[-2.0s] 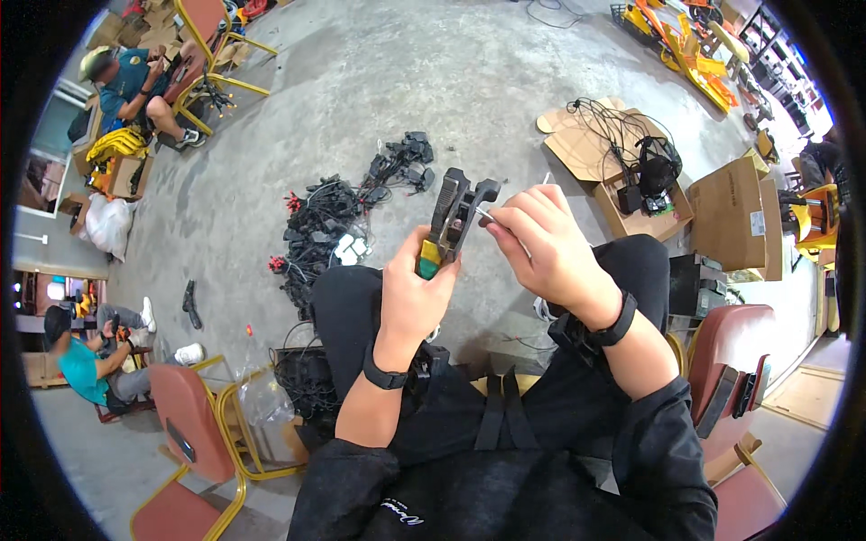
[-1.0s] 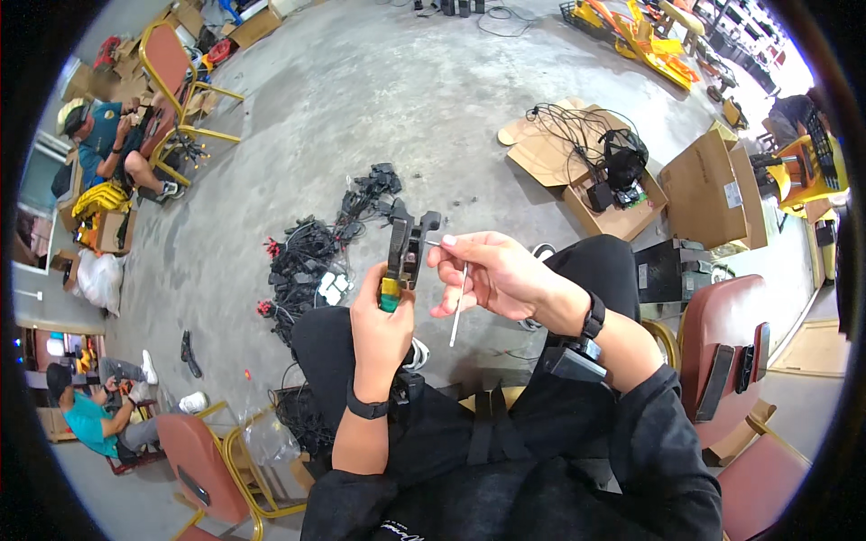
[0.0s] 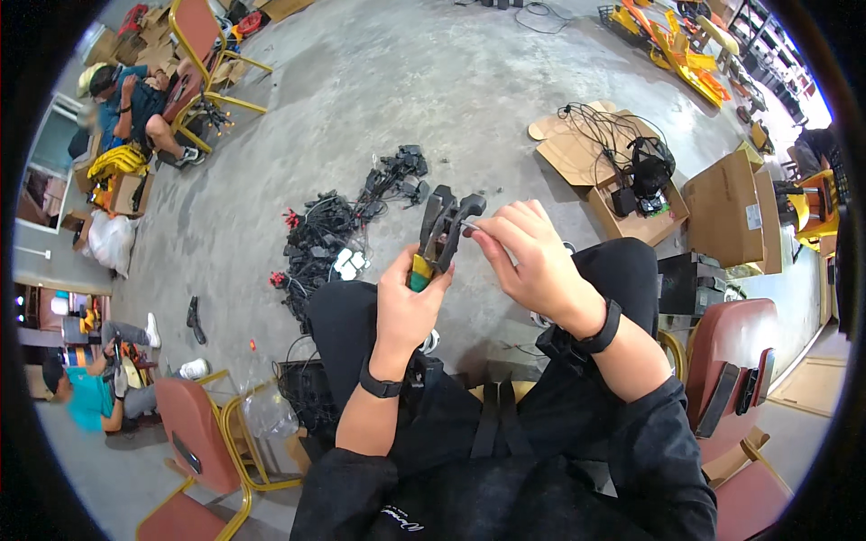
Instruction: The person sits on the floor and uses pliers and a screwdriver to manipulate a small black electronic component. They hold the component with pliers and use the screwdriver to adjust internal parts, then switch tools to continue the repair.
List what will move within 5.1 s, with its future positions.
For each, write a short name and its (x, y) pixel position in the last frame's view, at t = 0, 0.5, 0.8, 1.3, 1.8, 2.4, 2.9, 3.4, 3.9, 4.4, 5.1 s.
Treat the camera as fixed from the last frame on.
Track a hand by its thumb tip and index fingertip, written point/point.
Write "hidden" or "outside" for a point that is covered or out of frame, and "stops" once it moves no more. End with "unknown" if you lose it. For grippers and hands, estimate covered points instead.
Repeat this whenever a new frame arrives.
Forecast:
silver hex key: (476, 227) (502, 219) (475, 233) (496, 261) (479, 227) (504, 215) (491, 223) (487, 275) (496, 262) (485, 246) (486, 247)
left hand: (448, 266)/(440, 258) (445, 269)/(434, 256) (439, 266)/(427, 255) (437, 268)/(427, 249) (446, 265)/(437, 258) (445, 269)/(436, 260) (440, 269)/(428, 258) (432, 264)/(422, 246) (448, 264)/(438, 257) (454, 274)/(452, 262) (449, 281)/(447, 272)
right hand: (479, 241)/(480, 233) (478, 247)/(476, 232) (474, 241)/(469, 244) (487, 217)/(468, 247) (478, 235)/(470, 242) (482, 247)/(478, 228) (475, 248)/(477, 236) (483, 225)/(470, 255) (486, 223)/(468, 251) (475, 252)/(470, 243) (485, 251)/(491, 246)

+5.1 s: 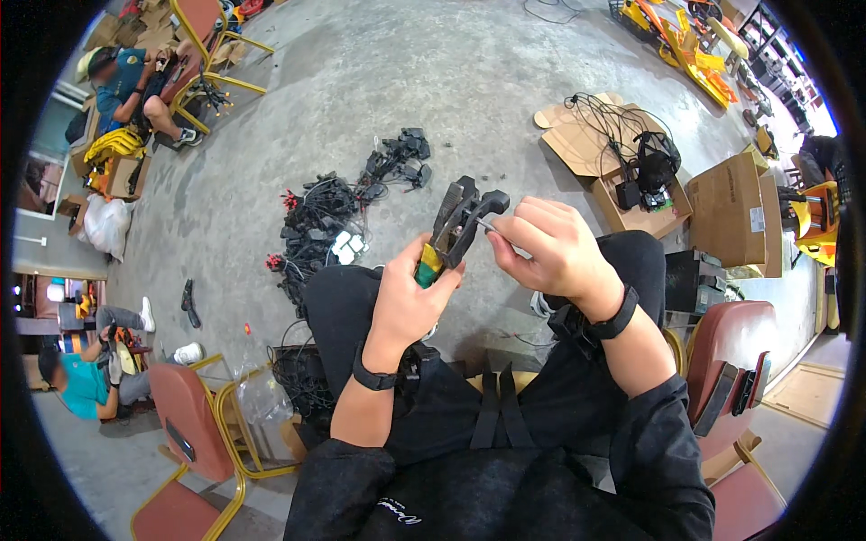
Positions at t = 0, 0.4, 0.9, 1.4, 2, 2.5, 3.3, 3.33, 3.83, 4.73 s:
silver hex key: (498, 233) (507, 241) (512, 246) (499, 244) (496, 216) (498, 219) (492, 216) (491, 216) (498, 218) (497, 252)
black component with cable: (468, 220) (473, 223) (477, 227) (469, 209) (465, 214) (466, 217) (466, 215) (465, 215) (450, 208) (460, 212)
left hand: (455, 267)/(453, 258) (460, 269)/(455, 260) (460, 273)/(457, 263) (456, 258)/(446, 242) (465, 261)/(460, 257) (460, 263)/(455, 255) (455, 262)/(449, 255) (455, 261)/(449, 253) (448, 251)/(444, 245) (444, 259)/(433, 235)
right hand: (496, 237)/(503, 232) (498, 239)/(508, 237) (498, 245)/(510, 243) (499, 200)/(490, 234) (495, 229)/(500, 226) (492, 228)/(498, 223) (490, 227)/(494, 225) (489, 227)/(492, 228) (490, 227)/(489, 223) (495, 214)/(500, 251)

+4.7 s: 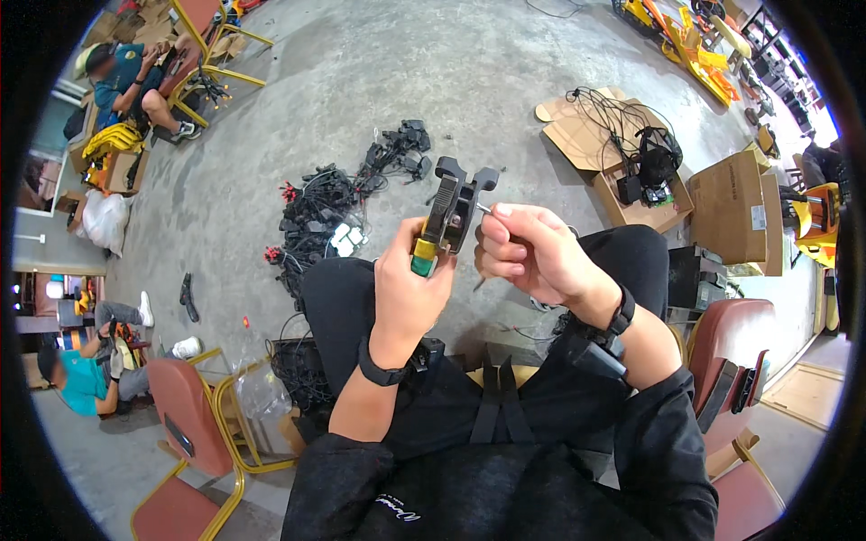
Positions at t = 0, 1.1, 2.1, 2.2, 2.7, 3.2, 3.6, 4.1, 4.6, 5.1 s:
green and yellow pliers: (426, 245) (429, 246) (435, 242) (436, 243) (429, 242) (426, 240) (417, 256) (368, 241) (380, 246) (393, 250)
silver hex key: (502, 243) (491, 212) (522, 195) (523, 194) (490, 212) (492, 208) (502, 199) (533, 185) (511, 236) (495, 269)
black component with cable: (463, 203) (465, 204) (469, 208) (470, 210) (464, 208) (453, 199) (367, 198) (514, 204) (489, 280) hidden
left hand: (447, 250)/(435, 227) (452, 250)/(440, 237) (461, 253)/(452, 246) (462, 255)/(451, 249) (445, 254)/(434, 237) (449, 243)/(442, 236) (422, 239)/(430, 227) (378, 218)/(374, 205) (379, 217)/(382, 208) (391, 220)/(395, 210)
right hand: (500, 205)/(505, 243) (490, 214)/(496, 243) (496, 222)/(505, 217) (498, 223)/(509, 217) (486, 216)/(493, 230) (487, 210)/(486, 232) (490, 210)/(495, 197) (517, 190)/(522, 188) (544, 297)/(548, 293) (495, 276)/(502, 272)

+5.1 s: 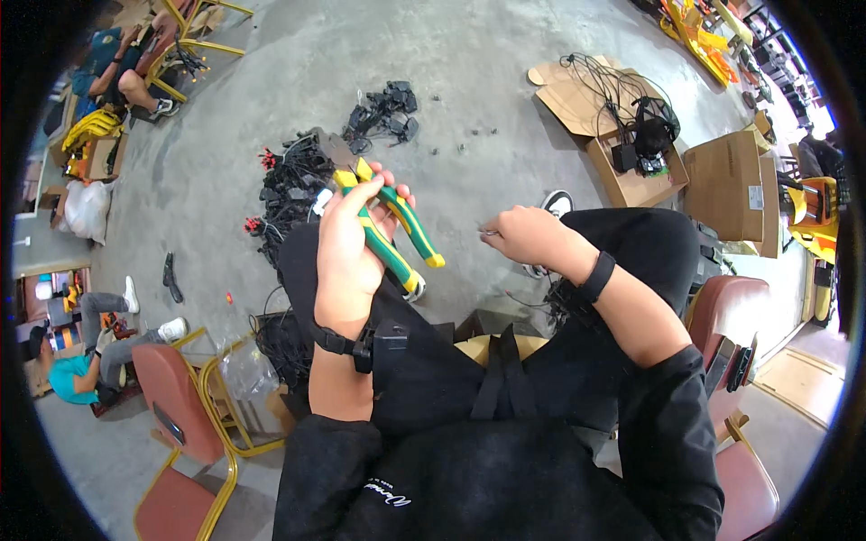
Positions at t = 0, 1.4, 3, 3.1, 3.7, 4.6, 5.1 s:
green and yellow pliers: (376, 211) (447, 294) (531, 190) (532, 189) (540, 133) (439, 194) (436, 230)
silver hex key: (487, 233) hidden (562, 196) (564, 196) (572, 146) (497, 206) (519, 156)
black component with red-tipped cable: (406, 130) (406, 130) (398, 145) (400, 144) (416, 103) (460, 140) (482, 200)
left hand: (374, 178)/(378, 168) outside/(690, 539) (408, 144)/(399, 138) (408, 142)/(399, 137) (392, 93)/(399, 93) (408, 139)/(428, 181) (441, 164)/(479, 180)
right hand: (488, 240)/(494, 235) (465, 328)/(486, 303) (556, 232)/(566, 172) (555, 233)/(566, 171) (554, 174)/(546, 153) (464, 250)/(480, 191) (505, 176)/(494, 182)

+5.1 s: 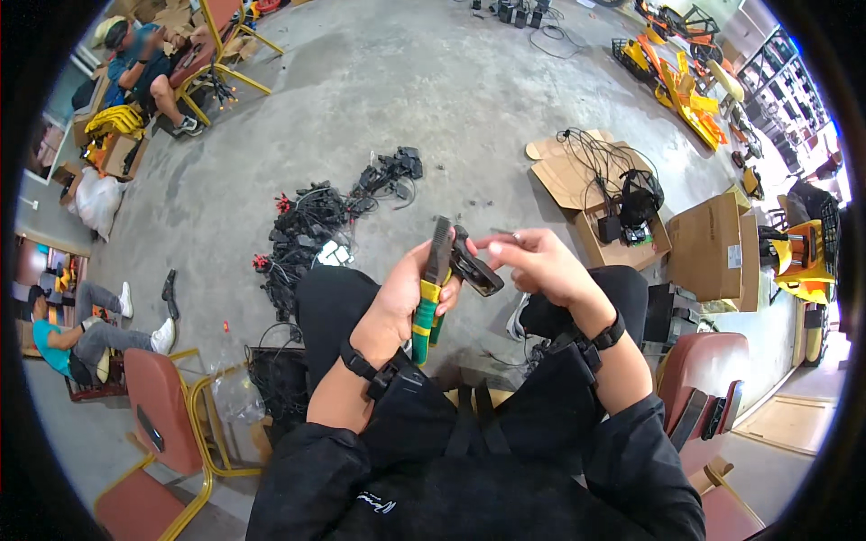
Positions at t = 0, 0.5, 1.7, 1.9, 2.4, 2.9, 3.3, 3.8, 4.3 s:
green and yellow pliers: (432, 288) (396, 267) (460, 250) (462, 253) (464, 255) (461, 254) (463, 257) (426, 247) (437, 234)
silver hex key: (503, 233) hidden (523, 239) (519, 238) hidden hidden hidden (502, 241) (478, 250)
black component with red-tipped cable: (474, 266) (500, 225) (499, 233) (498, 235) (498, 238) (497, 236) (498, 238) (434, 207) (408, 191)
left hand: (440, 234)/(470, 250) (367, 207)/(408, 229) (464, 268)/(455, 245) (465, 268)/(456, 245) (463, 273)/(459, 239) (458, 272)/(458, 230) (461, 275)/(461, 233) (453, 244)/(440, 233) (444, 231)/(432, 199)
right hand: (491, 249)/(482, 253) (500, 229)/(485, 235) (486, 253)/(492, 248) (486, 254)/(495, 251) (498, 244)/(502, 258) (497, 243)/(494, 256) (499, 242)/(495, 258) (466, 289)/(481, 234) (441, 301)/(466, 253)

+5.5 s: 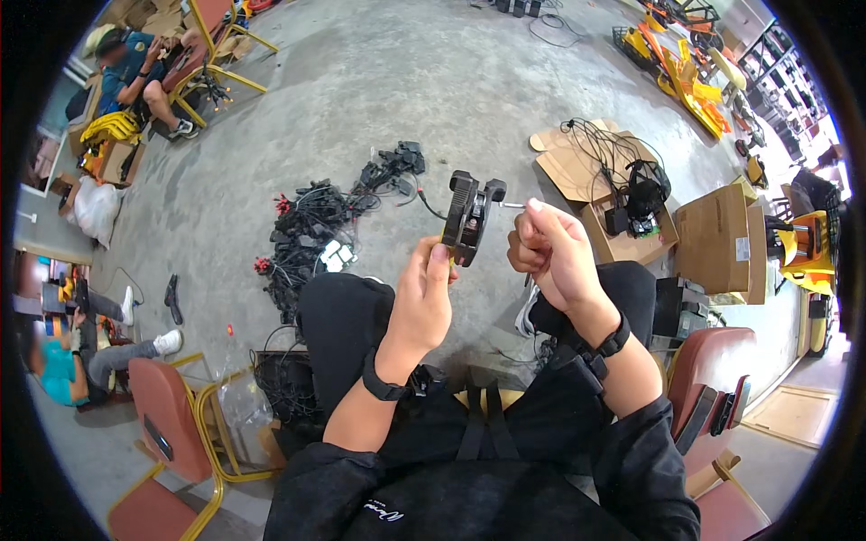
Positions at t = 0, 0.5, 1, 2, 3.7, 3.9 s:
green and yellow pliers: (449, 241) (449, 262) (448, 247) (446, 255) stops
silver hex key: (520, 208) (520, 248) (527, 246) (529, 276) stops
left hand: (435, 243)/(457, 253) (436, 250)/(463, 256) (446, 255)/(454, 250) (449, 270)/(443, 224) (458, 271)/(449, 248) (456, 263)/(445, 246)
right hand: (539, 198)/(523, 232) (526, 212)/(504, 247) (521, 213)/(511, 248) (516, 222)/(515, 251) (515, 217)/(501, 242) (515, 220)/(504, 247)

